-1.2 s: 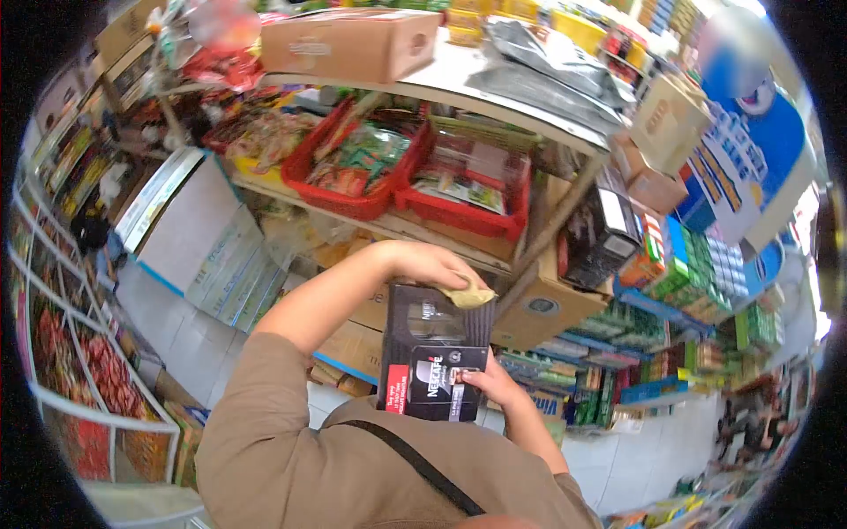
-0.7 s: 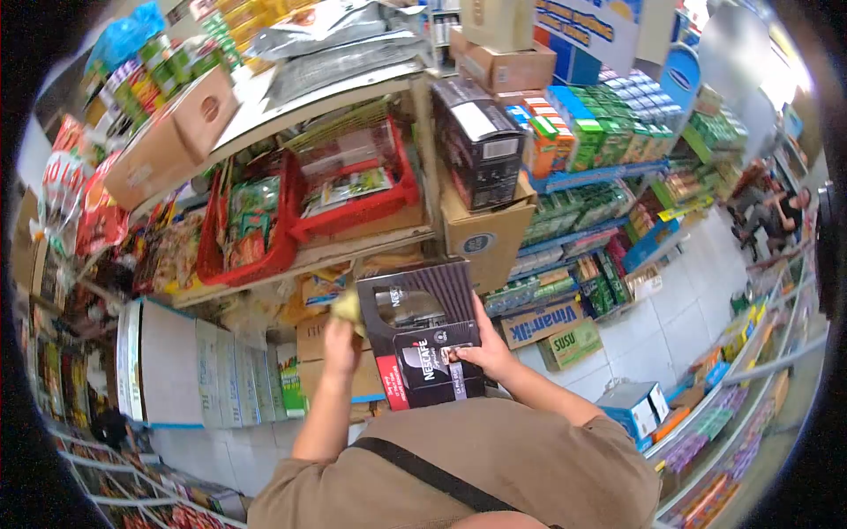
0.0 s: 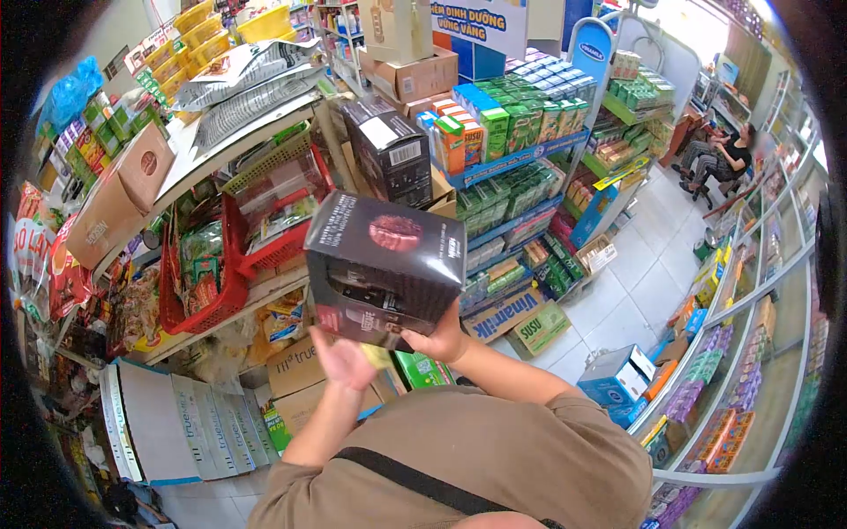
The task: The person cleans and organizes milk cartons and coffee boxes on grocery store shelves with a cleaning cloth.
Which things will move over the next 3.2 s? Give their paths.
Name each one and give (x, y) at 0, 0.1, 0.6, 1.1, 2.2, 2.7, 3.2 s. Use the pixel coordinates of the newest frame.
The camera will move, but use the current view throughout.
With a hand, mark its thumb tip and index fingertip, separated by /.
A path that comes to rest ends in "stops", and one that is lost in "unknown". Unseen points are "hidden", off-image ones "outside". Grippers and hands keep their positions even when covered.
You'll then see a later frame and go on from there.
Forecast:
black Nescafe coffee gift box: (384, 271) (405, 274) (386, 287) (361, 315) (413, 83) (366, 91) (350, 115)
yellow cleaning cloth: (375, 353) (321, 316) hidden hidden (289, 353) (282, 358) (269, 359)
left hand: (315, 322)/(357, 300) (278, 324)/(320, 291) (348, 367)/(367, 331) (302, 338)/(324, 315) (267, 350)/(276, 336) (261, 351)/(274, 342) (253, 350)/(266, 344)
right hand: (406, 334)/(435, 271) (414, 336)/(432, 275) (395, 361)/(404, 296) (433, 340)/(426, 324) (425, 118)/(462, 85) (357, 125)/(392, 89) (345, 156)/(369, 104)

